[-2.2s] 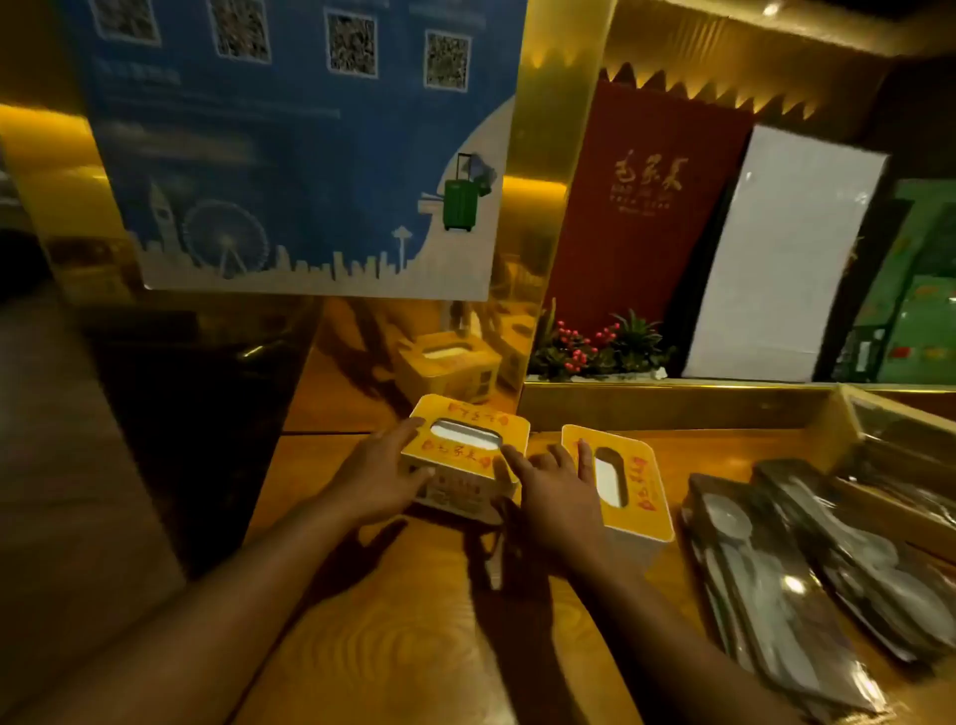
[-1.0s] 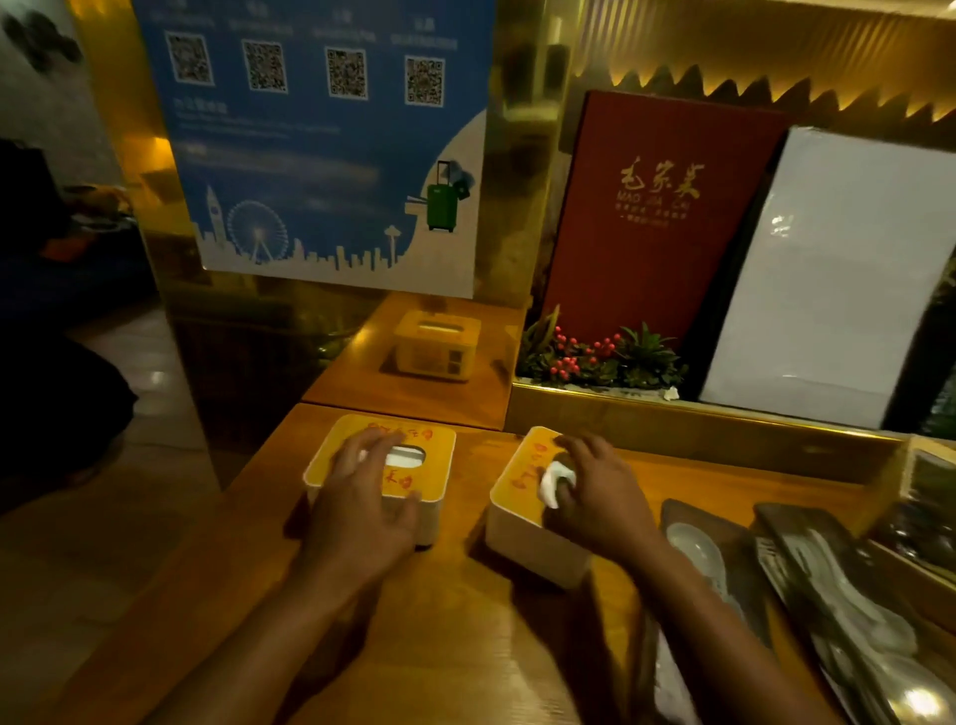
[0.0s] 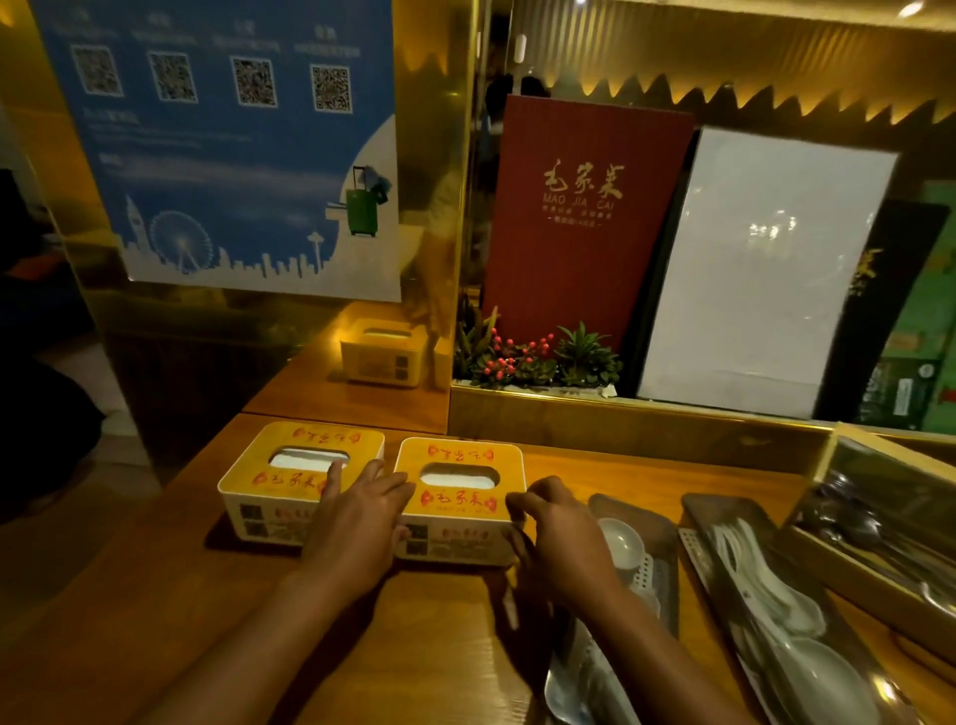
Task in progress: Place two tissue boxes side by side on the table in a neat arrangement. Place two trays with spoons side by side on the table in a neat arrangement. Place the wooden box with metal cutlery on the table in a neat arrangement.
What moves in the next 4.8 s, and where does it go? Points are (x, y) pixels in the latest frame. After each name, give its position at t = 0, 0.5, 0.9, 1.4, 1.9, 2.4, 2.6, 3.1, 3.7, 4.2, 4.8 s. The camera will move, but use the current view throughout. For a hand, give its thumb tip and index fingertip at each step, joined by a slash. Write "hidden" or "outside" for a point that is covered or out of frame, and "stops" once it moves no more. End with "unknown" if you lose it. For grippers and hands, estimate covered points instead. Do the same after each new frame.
tray with spoons and small dish: (620, 605) (607, 632) (613, 611) (604, 548) (594, 543) stops
tray with spoons and ladle: (780, 616) (780, 616) (780, 616) (780, 616) (778, 620) (750, 570) (750, 570) (768, 583) stops
wooden cutlery box: (881, 535) (881, 535) (881, 535) (881, 535) (881, 535) (881, 535) (881, 535) outside outside (919, 575) (910, 571)
left hand: (404, 530)/(412, 481) (552, 613)/(547, 549) (598, 650)/(583, 574) (609, 580)/(581, 523) (832, 656)/(794, 602) (850, 671)/(749, 587) (814, 661)/(741, 580) (911, 549)/(838, 489) (880, 511)/(855, 514) outside outside/(953, 583)
right hand: (505, 529)/(507, 506) (623, 616)/(655, 575) outside/(646, 607) (641, 645)/(649, 546) outside/(821, 599) (847, 690)/(808, 579) (850, 683)/(814, 574) outside outside outside outside

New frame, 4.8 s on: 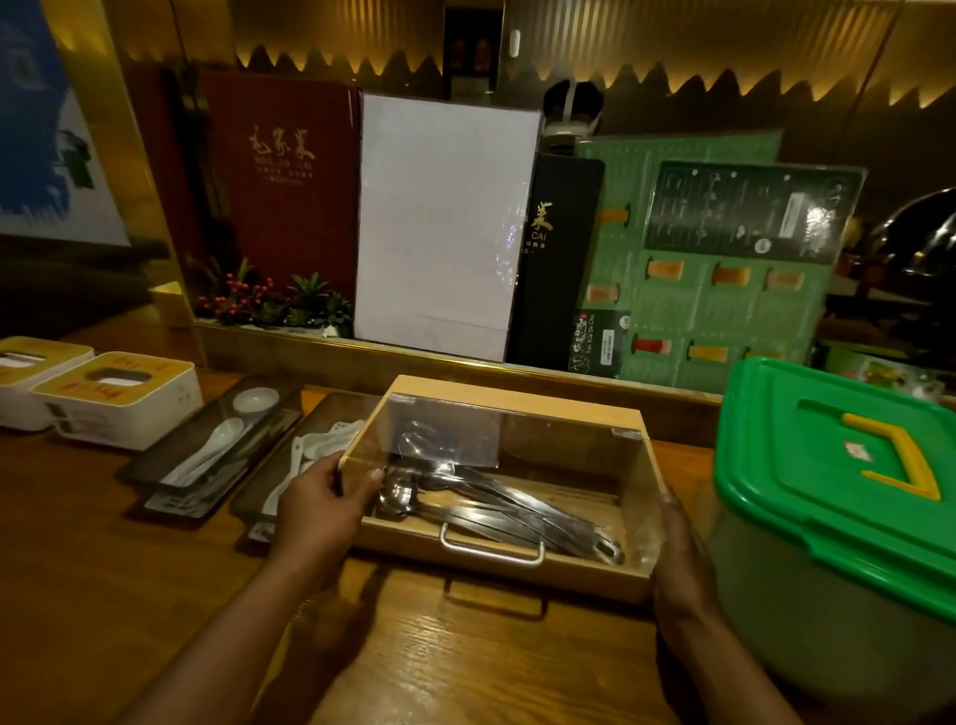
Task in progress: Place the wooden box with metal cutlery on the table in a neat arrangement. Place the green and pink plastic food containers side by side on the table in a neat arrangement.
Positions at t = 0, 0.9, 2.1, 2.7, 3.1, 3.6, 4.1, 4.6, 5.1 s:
wooden cutlery box: (505, 486) (491, 482) (562, 498) stops
green-lidded plastic container: (836, 516) (836, 516) (838, 528) (793, 512) stops
left hand: (379, 469)/(369, 452) (386, 475)/(362, 437) outside/(816, 525) outside outside outside outside outside outside
right hand: (670, 493)/(655, 481) (714, 635)/(699, 628) (938, 648)/(917, 611) outside outside outside outside outside outside

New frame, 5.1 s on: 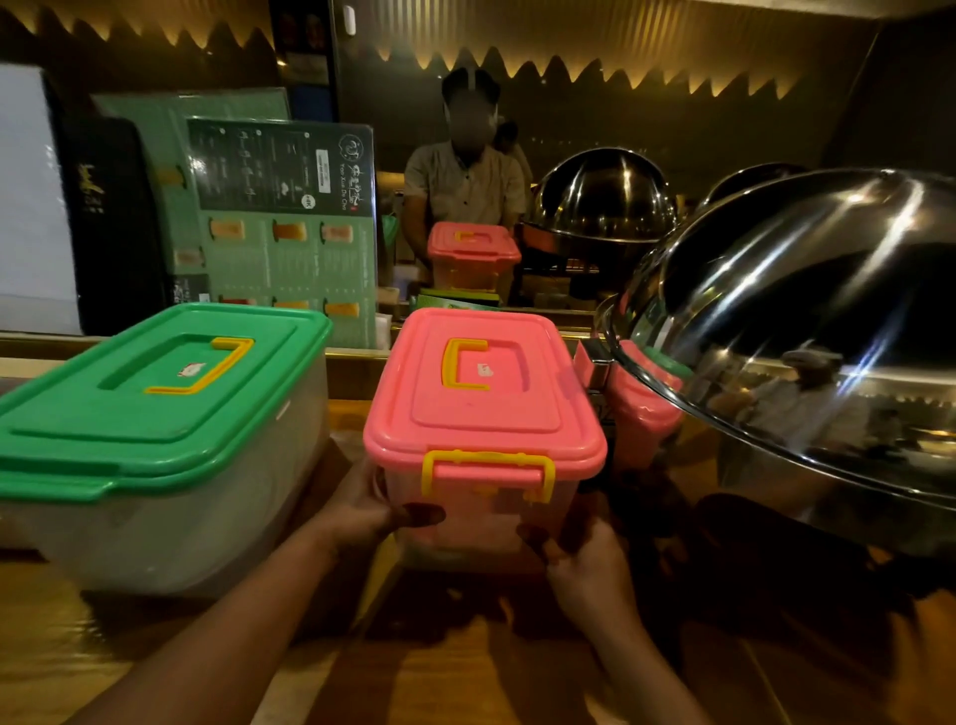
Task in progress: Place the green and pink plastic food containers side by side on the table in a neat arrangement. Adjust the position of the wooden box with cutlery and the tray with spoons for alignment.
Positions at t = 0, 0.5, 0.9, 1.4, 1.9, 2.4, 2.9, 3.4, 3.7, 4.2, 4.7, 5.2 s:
wooden cutlery box: outside outside outside outside outside outside outside outside outside outside (65, 441) (91, 440)
green-lidded plastic container: (164, 437) (164, 437) (164, 437) (175, 439) (274, 419) (285, 416) (287, 416) (305, 416) stops
left hand: (440, 516)/(427, 443) (447, 512)/(426, 437) (263, 608)/(260, 577) (74, 535)/(62, 468) (187, 496)/(159, 440) (202, 492)/(171, 426) (186, 501)/(169, 440) outside outside outside outside outside
right hand: (526, 531)/(558, 505) (534, 535)/(556, 513) (364, 585)/(383, 564) (148, 547)/(250, 493) (301, 516)/(327, 502) (314, 517)/(338, 548) (307, 547)/(340, 552) (5, 522)/(65, 492) outside/(34, 450) outside/(47, 462) (115, 464)/(144, 459) (128, 481)/(161, 445)

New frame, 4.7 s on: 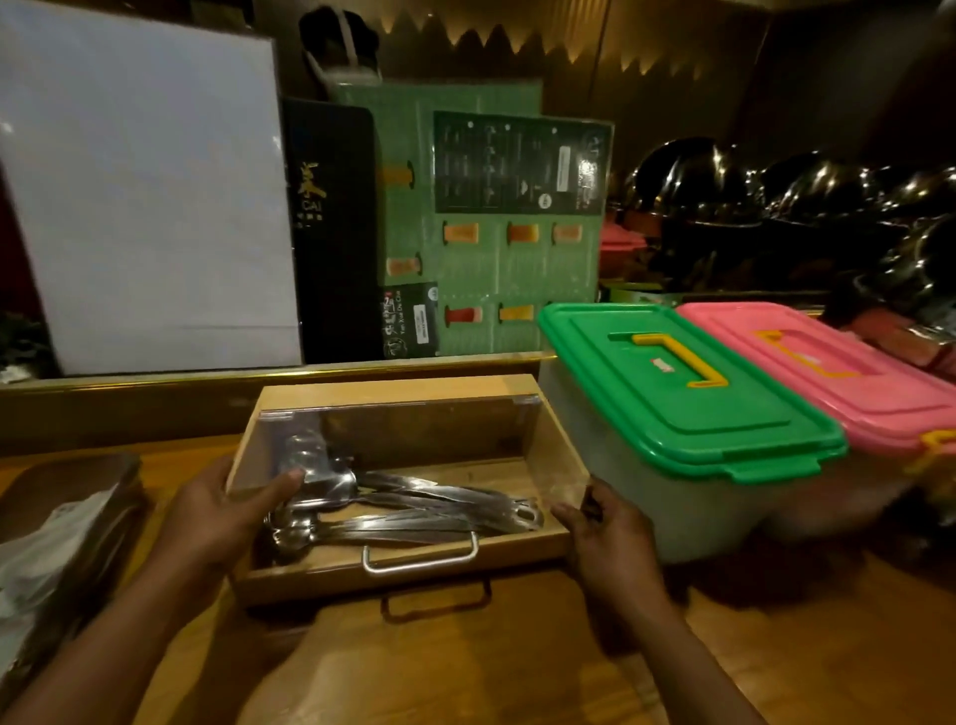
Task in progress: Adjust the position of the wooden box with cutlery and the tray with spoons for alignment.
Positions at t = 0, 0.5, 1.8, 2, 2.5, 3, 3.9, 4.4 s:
tray with spoons and ladle: (52, 561) (52, 561) (52, 561) outside (10, 588) (180, 546) (212, 526) (222, 528)
wooden cutlery box: (406, 486) (416, 481) (463, 468) stops
left hand: (300, 475)/(269, 444) (318, 471)/(284, 439) (232, 496)/(203, 460) (18, 572)/(12, 517) outside (123, 610)/(138, 551) (148, 583)/(170, 531) outside
right hand: (554, 499)/(565, 489) (565, 514)/(580, 472) (441, 578)/(429, 550) (213, 678)/(211, 626) outside/(14, 632) (166, 682)/(199, 599) (220, 681)/(245, 584) outside

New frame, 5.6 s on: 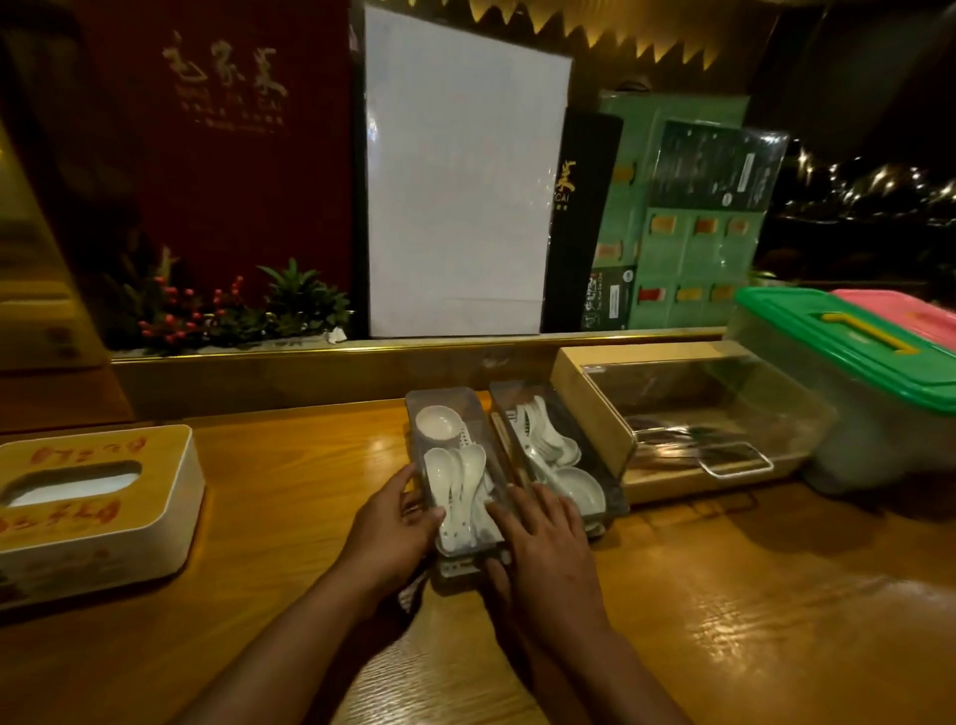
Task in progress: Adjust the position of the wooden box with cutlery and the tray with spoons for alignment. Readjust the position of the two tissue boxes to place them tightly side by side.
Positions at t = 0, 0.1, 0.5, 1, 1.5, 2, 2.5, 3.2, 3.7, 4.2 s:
yellow-lidded tissue box: (87, 511) (87, 511) (87, 511) (87, 511) (87, 511) (87, 511) (138, 488) (362, 424) stops
tray with spoons and small dish: (457, 478) (462, 476) (470, 472) stops
left hand: (439, 507)/(417, 453) (446, 504)/(424, 451) (450, 501)/(431, 449) (450, 499)/(429, 451) (450, 492)/(428, 448) (101, 535)/(105, 494) (35, 552)/(21, 493) (313, 477)/(294, 412) (318, 477)/(299, 411) (238, 482)/(193, 410)
right hand: (484, 563)/(491, 503) (491, 562)/(498, 502) (498, 566)/(505, 503) (496, 576)/(508, 508) (494, 557)/(505, 494) (240, 580)/(266, 493) (165, 527)/(190, 476) (396, 449)/(406, 410) (399, 443)/(407, 401) (350, 453)/(373, 401)

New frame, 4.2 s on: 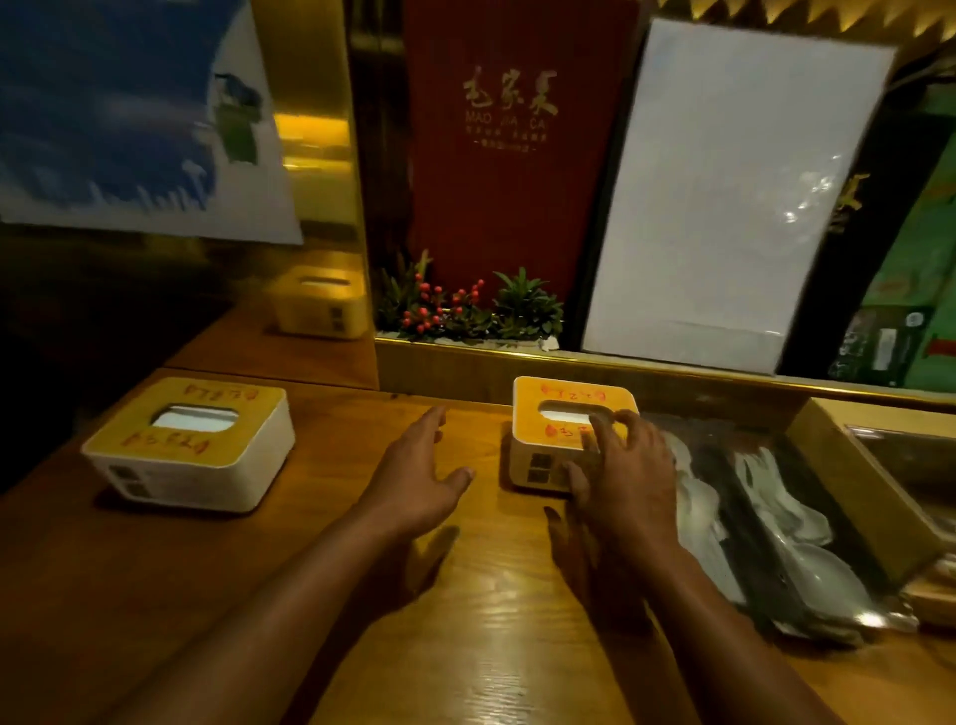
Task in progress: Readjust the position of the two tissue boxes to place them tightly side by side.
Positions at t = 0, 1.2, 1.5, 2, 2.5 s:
yellow-lidded tissue box: (191, 441) (427, 421) (451, 420) stops
left hand: (472, 469)/(442, 395) (354, 427)/(353, 388) (384, 420)/(382, 383) (392, 421)/(389, 384) (393, 423)/(389, 384)
right hand: (565, 466)/(592, 418) (436, 446)/(457, 418) (464, 453)/(486, 423) (476, 453)/(494, 425) (476, 451)/(494, 421)

